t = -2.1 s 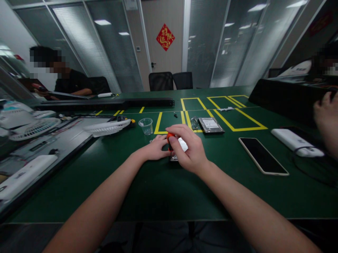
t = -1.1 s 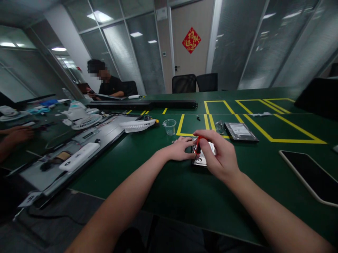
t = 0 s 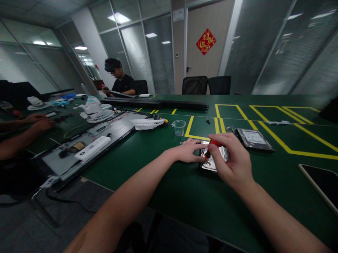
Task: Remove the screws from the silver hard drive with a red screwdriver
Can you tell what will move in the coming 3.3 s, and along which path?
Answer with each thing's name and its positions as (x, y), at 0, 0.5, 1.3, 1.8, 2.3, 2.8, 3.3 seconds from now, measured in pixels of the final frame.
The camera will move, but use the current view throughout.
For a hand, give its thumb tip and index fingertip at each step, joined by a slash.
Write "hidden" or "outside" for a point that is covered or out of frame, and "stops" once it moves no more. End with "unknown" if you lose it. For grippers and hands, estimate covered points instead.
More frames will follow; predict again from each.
right hand: (211, 146)/(207, 138) (210, 146)/(207, 139) (218, 146)/(207, 135) (211, 145)/(205, 136) (217, 145)/(207, 135) (212, 146)/(206, 134) (210, 147)/(202, 135)

